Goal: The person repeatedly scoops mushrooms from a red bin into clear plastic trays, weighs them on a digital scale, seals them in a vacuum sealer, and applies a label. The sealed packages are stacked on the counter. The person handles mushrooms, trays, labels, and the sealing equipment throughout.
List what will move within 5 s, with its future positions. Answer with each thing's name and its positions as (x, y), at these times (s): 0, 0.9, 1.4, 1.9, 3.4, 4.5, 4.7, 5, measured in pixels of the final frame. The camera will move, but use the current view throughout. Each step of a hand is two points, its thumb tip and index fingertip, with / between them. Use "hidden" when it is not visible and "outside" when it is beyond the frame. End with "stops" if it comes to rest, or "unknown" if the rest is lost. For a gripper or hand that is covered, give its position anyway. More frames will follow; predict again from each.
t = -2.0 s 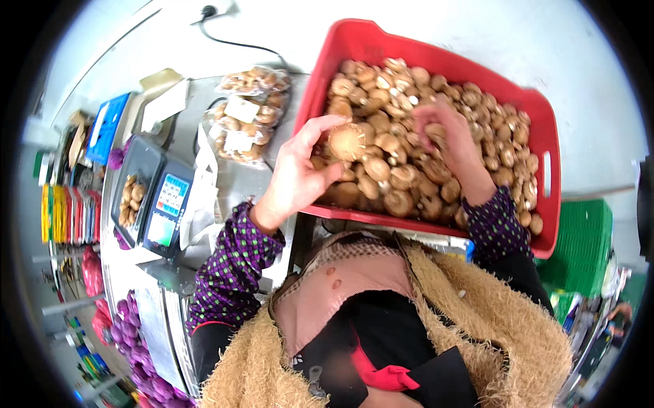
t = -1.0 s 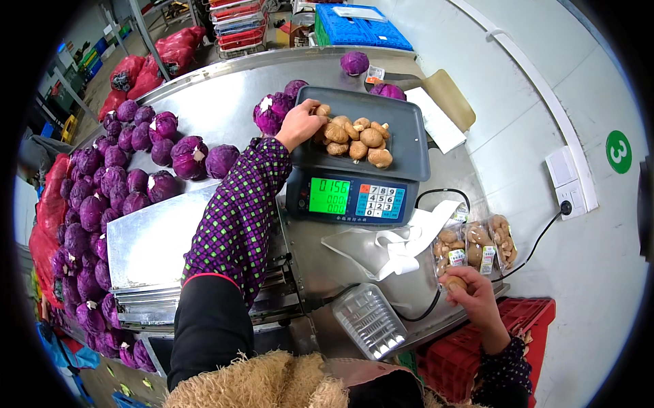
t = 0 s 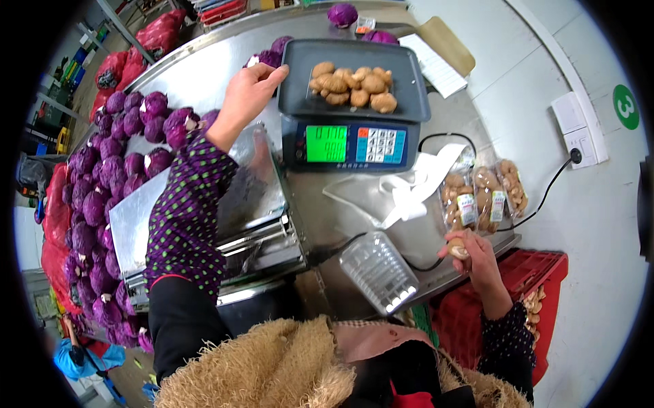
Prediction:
round brown mushroom: (323, 70) (323, 70) (327, 70) (221, 101) hidden hidden hidden hidden
small brown mushroom: (458, 249) (424, 235) (426, 250) stops
clear tray of mushrooms: (353, 87) (353, 87) (355, 91) (265, 113) (188, 203) (178, 212) (175, 217) (168, 225)
left hand: (286, 72)/(278, 84) (294, 101)/(290, 96) (318, 69)/(307, 73) (220, 97)/(221, 105) (174, 203)/(173, 191) (151, 205)/(160, 190) (136, 211)/(146, 192) (155, 280)/(150, 285)
right hand: (460, 237)/(447, 238) (419, 248)/(428, 234) (391, 80)/(393, 81) (308, 78)/(311, 82) (207, 158)/(209, 149) (182, 168)/(193, 169) (180, 164)/(191, 165) (276, 237)/(299, 236)

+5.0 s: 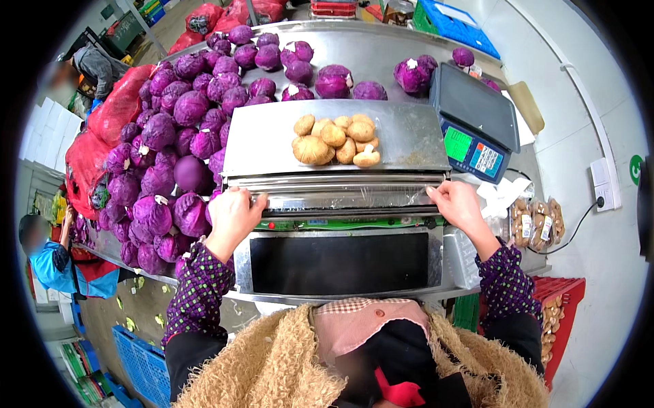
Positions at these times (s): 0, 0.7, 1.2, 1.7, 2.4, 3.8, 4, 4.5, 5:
clear tray of mushrooms: (336, 141) (336, 141) (329, 162) (342, 259) (346, 255) (353, 310) (374, 321) (412, 287) (488, 312)
clear cling film: (345, 196) (332, 127) (331, 161) (343, 262) (345, 256) (350, 310) (368, 319) (392, 279) (396, 283)
long strip of labels: (503, 195) (503, 195) (503, 195) (503, 195) (503, 195) (503, 195) (503, 195) (503, 195) (512, 213)
left hand: (265, 195)/(248, 201) (285, 94)/(292, 96) (282, 136)/(291, 152) (272, 236)/(280, 245) (290, 262)/(289, 263) (346, 308)/(342, 308) (384, 299)/(383, 284) (376, 264)/(378, 253) (447, 248)/(461, 209)
right hand: (426, 189)/(437, 197) (386, 91)/(380, 98) (371, 115)/(375, 116) (403, 252)/(404, 244) (412, 228)/(406, 239) (370, 309)/(371, 304) (368, 303)/(369, 298) (459, 250)/(461, 244) (521, 222)/(521, 218)

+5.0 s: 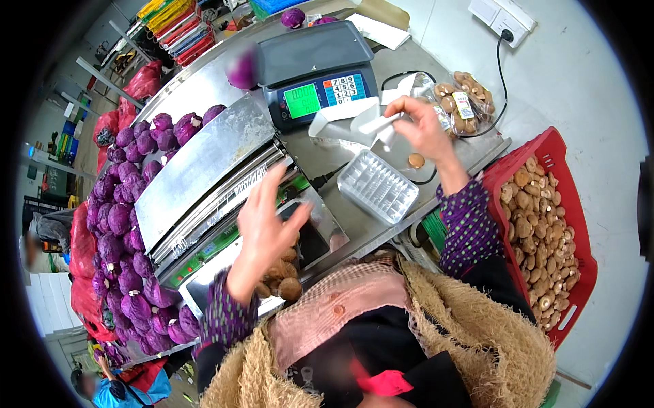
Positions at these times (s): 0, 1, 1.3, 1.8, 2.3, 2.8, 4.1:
clear tray of mushrooms: (278, 275) (278, 275) (278, 275) (278, 275) (278, 275) (278, 275) (420, 115)
clear cling film: (278, 275) (278, 275) (278, 275) (278, 275) (278, 275) (278, 275) (414, 116)
long strip of labels: (370, 122) (353, 82) (350, 118) (341, 146) (344, 140) (318, 139) (356, 137)
white and green label: hidden hidden hidden (330, 138) (376, 105) (277, 270) (418, 113)
left hand: (303, 206)/(280, 167) (306, 108)/(303, 87) (341, 144)/(334, 111) (331, 151)/(333, 151) (315, 165)/(309, 161) (291, 150)/(291, 152) (363, 192)/(354, 170)
right hand: (394, 123)/(391, 118) (409, 74)/(405, 74) (350, 112)/(347, 103) (348, 122)/(355, 92) (391, 108)/(389, 95) (277, 264)/(279, 249) (416, 128)/(424, 99)

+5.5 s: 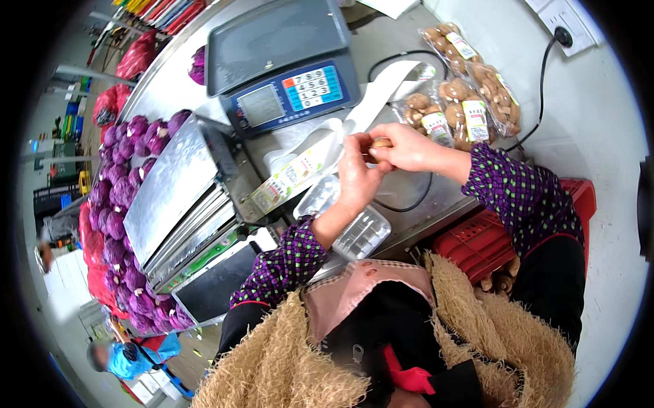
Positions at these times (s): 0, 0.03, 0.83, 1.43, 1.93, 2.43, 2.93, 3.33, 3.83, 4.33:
clear tray of mushrooms: (452, 47) (452, 47) (452, 47) (451, 49) (278, 38) (278, 37) (281, 36) (274, 43) (332, 17) (435, 47)
white and green label: (461, 45) (461, 45) (461, 45) (360, 25) (278, 29) (284, 25) (289, 24) (279, 31) (338, 10) (446, 48)
left hand: (389, 161)/(368, 139) (389, 167)/(371, 144) (327, 245)/(323, 230) (313, 248)/(305, 235) (313, 244)/(306, 233) (316, 243)/(309, 233) (313, 242)/(306, 234) (310, 241)/(305, 235) stops
right hand: (373, 150)/(369, 141) (376, 150)/(371, 141) (392, 87)/(398, 79) (445, 47)/(457, 41) (284, 39)/(278, 13) (351, 56)/(351, 34) (309, 58)/(298, 11) (307, 65)/(294, 30) (341, 29)/(347, 4) (485, 96)/(505, 75)

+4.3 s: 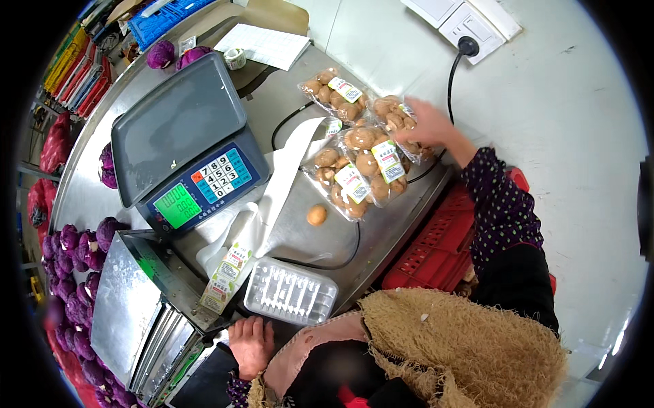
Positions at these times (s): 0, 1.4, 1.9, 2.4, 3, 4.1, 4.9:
wrapped mushroom package: (401, 124) (188, 112) (286, 96) (276, 113) stops
wrapped mushroom package: (376, 161) (376, 161) (376, 161) (359, 137) (182, 123) (340, 64) (341, 62)
wrapped mushroom package: hidden hidden hidden hidden hidden (396, 126) (411, 130)
left hand: (268, 327)/(261, 321) (273, 325)/(264, 321) (269, 326)/(261, 321) (272, 322)/(262, 316) (277, 321)/(267, 316) (271, 327)/(262, 322) (353, 175)/(331, 184)
right hand: (389, 128)/(404, 96) (202, 121)/(197, 68) (294, 102)/(308, 67) (344, 147)/(348, 99) (202, 109)/(196, 61) (345, 83)/(361, 58) (399, 117)/(400, 116)

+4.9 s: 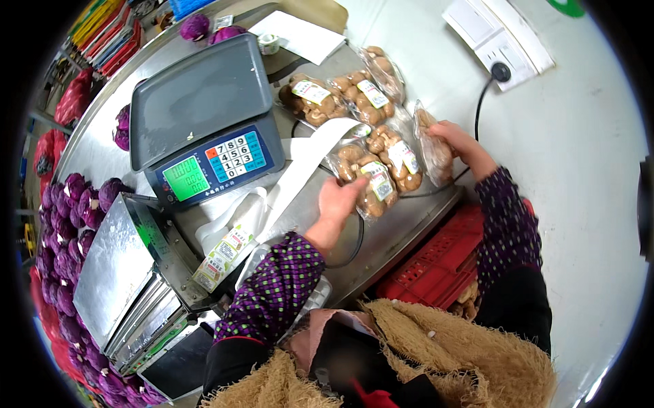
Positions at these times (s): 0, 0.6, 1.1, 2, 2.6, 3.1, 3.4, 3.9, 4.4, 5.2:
wrapped mushroom package: (367, 178) (357, 234) (180, 217) (187, 109) (196, 100) (367, 69) (364, 67) (359, 65) stops
wrapped mushroom package: (434, 147) (194, 109) (192, 109) (337, 86) (354, 98) stops
wrapped mushroom package: (396, 157) (396, 157) (396, 157) (396, 157) (400, 162) (468, 137) (274, 75) (209, 89) (216, 92) (365, 70)
left hand: (369, 180)/(346, 185) (358, 235)/(340, 221) (174, 224)/(167, 213) (122, 121)/(120, 137) (185, 99)/(181, 111) (368, 69)/(345, 72) (354, 213)/(344, 211) (317, 264)/(308, 252) (323, 260)/(314, 248) (314, 265)/(308, 256)
right hand: (425, 132)/(425, 131) (231, 92)/(232, 50) (231, 91)/(238, 42) (351, 109)/(367, 72) (395, 178)/(411, 141) (481, 141)/(466, 114) (281, 78)/(288, 43) (204, 98)/(218, 53) (229, 74)/(249, 39) (339, 87)/(364, 52)

